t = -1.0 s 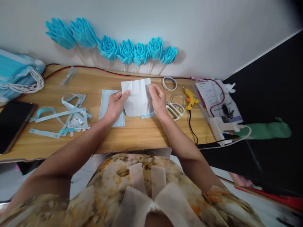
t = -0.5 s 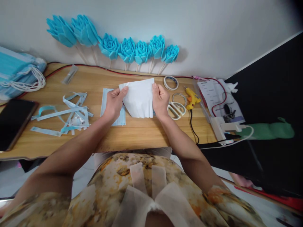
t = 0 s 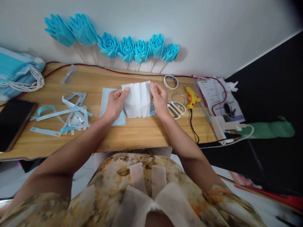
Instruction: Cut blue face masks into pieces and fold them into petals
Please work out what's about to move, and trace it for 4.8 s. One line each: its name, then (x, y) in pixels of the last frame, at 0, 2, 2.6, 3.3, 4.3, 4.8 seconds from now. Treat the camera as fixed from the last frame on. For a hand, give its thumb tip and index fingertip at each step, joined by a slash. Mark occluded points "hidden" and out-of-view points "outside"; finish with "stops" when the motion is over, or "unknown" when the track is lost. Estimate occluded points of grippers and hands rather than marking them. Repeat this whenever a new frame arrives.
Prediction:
blue and white face mask sheet: (138, 99) (135, 85) (134, 88) (134, 85) (139, 98) (139, 101)
left hand: (132, 87)/(125, 100) (124, 84)/(126, 94) (128, 86)/(128, 93) (128, 84)/(127, 93) (132, 89)/(130, 98) (129, 86)/(130, 96)
right hand: (152, 83)/(153, 94) (149, 85)/(153, 98) (146, 87)/(150, 99) (149, 85)/(151, 97) (152, 82)/(152, 93) (154, 82)/(156, 95)

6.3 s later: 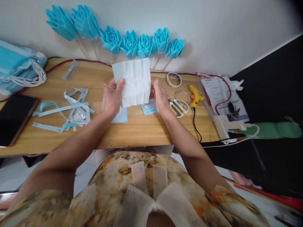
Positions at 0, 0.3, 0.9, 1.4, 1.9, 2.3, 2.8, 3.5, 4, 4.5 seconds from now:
blue and white face mask sheet: (134, 82) (138, 79) (139, 79) (137, 79) (137, 78) (144, 87) (141, 95) (142, 99) (137, 91) (140, 87)
left hand: (125, 78)/(126, 82) (132, 83)/(133, 84) (134, 83)/(132, 86) (133, 83)/(131, 88) (132, 82)/(130, 86) (138, 88)/(133, 94) (131, 82)/(131, 89) (135, 85)/(134, 94) (125, 77)/(131, 82) (137, 89)/(135, 86)
right hand: (156, 79)/(150, 93) (152, 80)/(156, 93) (155, 80)/(156, 93) (150, 82)/(155, 95) (152, 80)/(157, 93) (157, 79)/(159, 91) (154, 80)/(158, 94) (155, 79)/(160, 93) (154, 80)/(151, 92) (153, 80)/(155, 90)

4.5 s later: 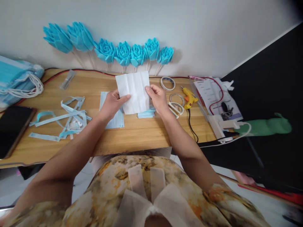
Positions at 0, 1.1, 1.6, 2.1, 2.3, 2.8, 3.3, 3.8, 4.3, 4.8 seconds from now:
blue and white face mask sheet: (134, 92) (134, 96) (135, 96) (134, 94) (130, 92) (130, 103) (137, 100) (137, 107) (139, 101) (141, 100)
left hand: (131, 95)/(130, 91) (117, 81)/(126, 88) (131, 97)/(127, 84) (127, 91)/(121, 78) (122, 87)/(115, 75) (131, 96)/(127, 82) (134, 95)/(132, 91) (136, 101)/(131, 106) (138, 105)/(133, 108) (139, 103)/(130, 109)
right hand: (146, 85)/(149, 94) (144, 87)/(144, 83) (144, 87)/(144, 83) (143, 88)/(145, 80) (140, 93)/(141, 82) (140, 96)/(132, 90) (140, 90)/(142, 92) (138, 97)/(137, 85) (144, 88)/(145, 92) (147, 84)/(149, 90)

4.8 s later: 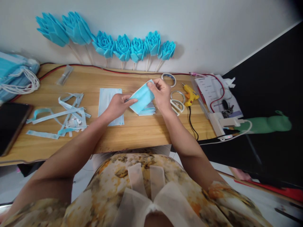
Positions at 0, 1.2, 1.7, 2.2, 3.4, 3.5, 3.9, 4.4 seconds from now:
blue and white face mask sheet: (142, 97) (140, 107) (133, 94) (123, 91) (133, 105) (133, 105) (135, 106) (145, 95)
left hand: (139, 100)/(130, 106) (143, 107)/(137, 106) (132, 90)/(128, 94) (116, 79)/(116, 92) (135, 92)/(131, 99) (134, 92)/(131, 99) (136, 96)/(134, 100) (137, 99)/(133, 104)
right hand: (148, 80)/(150, 87) (140, 87)/(143, 93) (134, 95)/(135, 82) (125, 107)/(126, 104) (135, 93)/(135, 97) (136, 91)/(137, 96) (136, 90)/(140, 96) (152, 78)/(154, 85)

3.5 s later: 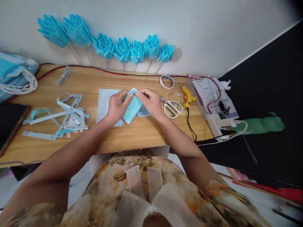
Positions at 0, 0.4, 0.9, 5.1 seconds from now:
blue and white face mask sheet: (133, 106) (134, 107) (145, 96) (144, 104)
left hand: (134, 93)/(130, 100) (135, 96)/(133, 101) (137, 99)/(132, 105) unknown
right hand: (135, 92)/(136, 97) (136, 91)/(140, 97) (152, 80)/(153, 87) (145, 85)/(148, 93)

